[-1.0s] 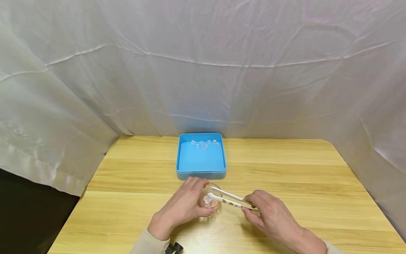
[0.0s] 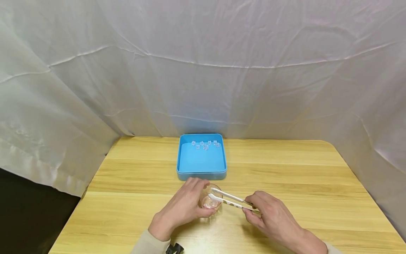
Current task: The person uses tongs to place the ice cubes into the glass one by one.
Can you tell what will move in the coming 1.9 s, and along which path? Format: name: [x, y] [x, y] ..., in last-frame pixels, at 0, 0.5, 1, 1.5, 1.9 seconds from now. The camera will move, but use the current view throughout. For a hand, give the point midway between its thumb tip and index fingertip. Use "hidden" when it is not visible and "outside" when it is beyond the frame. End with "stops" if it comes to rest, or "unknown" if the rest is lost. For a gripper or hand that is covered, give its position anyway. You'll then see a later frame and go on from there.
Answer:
white and gold tongs: [233, 201] [234, 196] [232, 173] [226, 158] [224, 154]
right hand: [244, 207] [247, 201] [244, 180] [238, 165] [235, 160]

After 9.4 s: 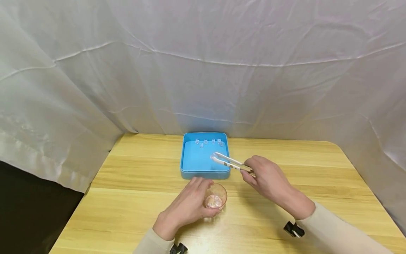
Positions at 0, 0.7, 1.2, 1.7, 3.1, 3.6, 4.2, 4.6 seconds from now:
white and gold tongs: [232, 163] [241, 186] [238, 199] [238, 199] [239, 199] [244, 184] [234, 158] [227, 147]
clear ice cube: [214, 156] [218, 178] [216, 192] [215, 193] [214, 202] [214, 202] hidden hidden
right hand: [245, 170] [254, 194] [251, 206] [250, 206] [250, 205] [254, 189] [245, 165] [238, 155]

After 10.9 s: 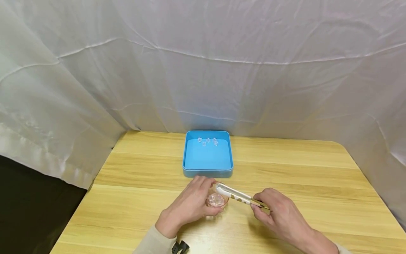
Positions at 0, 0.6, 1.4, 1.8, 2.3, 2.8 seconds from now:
white and gold tongs: [242, 197] [242, 198] [242, 196] [246, 178] [236, 155] [232, 143]
clear ice cube: [218, 186] [220, 188] [221, 198] stops
right hand: [253, 203] [253, 204] [254, 202] [257, 185] [246, 162] [242, 152]

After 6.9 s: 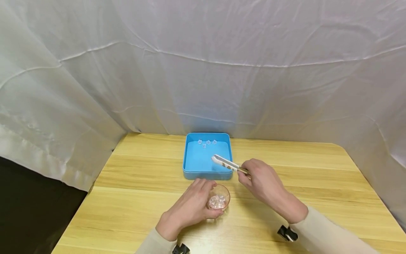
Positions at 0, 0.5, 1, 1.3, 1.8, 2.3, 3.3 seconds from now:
white and gold tongs: [232, 165] [242, 181] [242, 199] [242, 203] stops
clear ice cube: [216, 157] [220, 171] [218, 188] [218, 193] [218, 193] [218, 194] [217, 197]
right hand: [242, 173] [254, 188] [254, 206] [253, 208] stops

